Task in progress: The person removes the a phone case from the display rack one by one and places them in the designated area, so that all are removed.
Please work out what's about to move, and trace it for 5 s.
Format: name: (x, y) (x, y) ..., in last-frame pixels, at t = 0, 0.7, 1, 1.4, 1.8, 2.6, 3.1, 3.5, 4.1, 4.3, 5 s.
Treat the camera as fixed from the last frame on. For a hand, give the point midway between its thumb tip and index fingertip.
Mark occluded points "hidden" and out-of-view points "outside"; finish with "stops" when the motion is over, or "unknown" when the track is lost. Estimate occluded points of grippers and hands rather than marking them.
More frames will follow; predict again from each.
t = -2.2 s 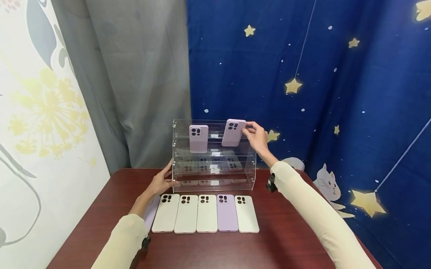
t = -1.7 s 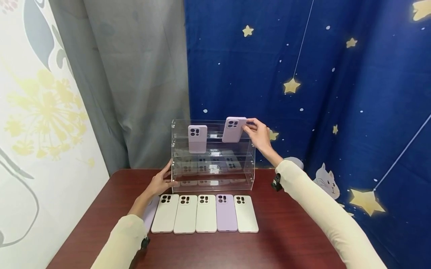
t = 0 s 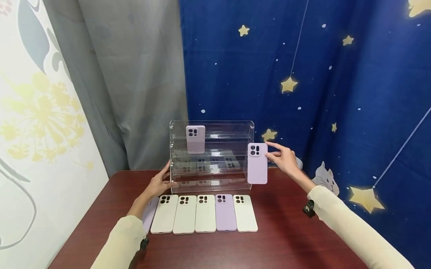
lavender phone case: (257, 164) (264, 186) (265, 196) (265, 204) (264, 209) (264, 213) stops
right hand: (263, 148) (267, 171) (267, 180) (266, 188) (265, 196) (266, 195) (258, 178) (245, 166) (227, 152) (222, 149) (207, 139)

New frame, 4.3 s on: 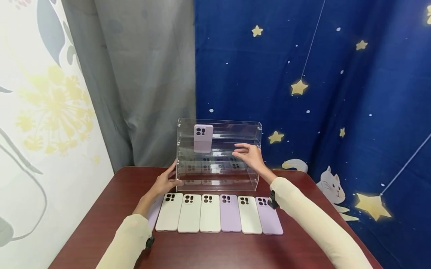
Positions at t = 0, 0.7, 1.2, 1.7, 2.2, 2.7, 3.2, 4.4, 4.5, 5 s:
lavender phone case: (203, 138) (203, 138) (203, 138) (203, 138) (206, 132) (213, 128) (225, 136) (262, 164) (264, 165) (276, 178)
right hand: (230, 149) (214, 138) (208, 132) (205, 131) (209, 125) (217, 119) (229, 121) (265, 150) (269, 152) (280, 165)

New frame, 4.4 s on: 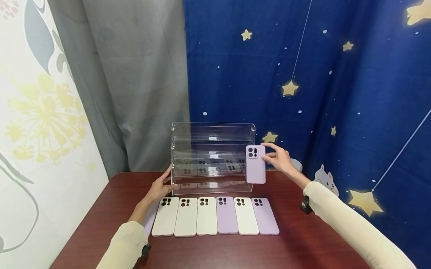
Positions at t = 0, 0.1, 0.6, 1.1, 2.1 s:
lavender phone case: (256, 164) (259, 166) (271, 178) (283, 192) (284, 213)
right hand: (259, 150) (262, 152) (274, 165) (285, 179) (282, 199)

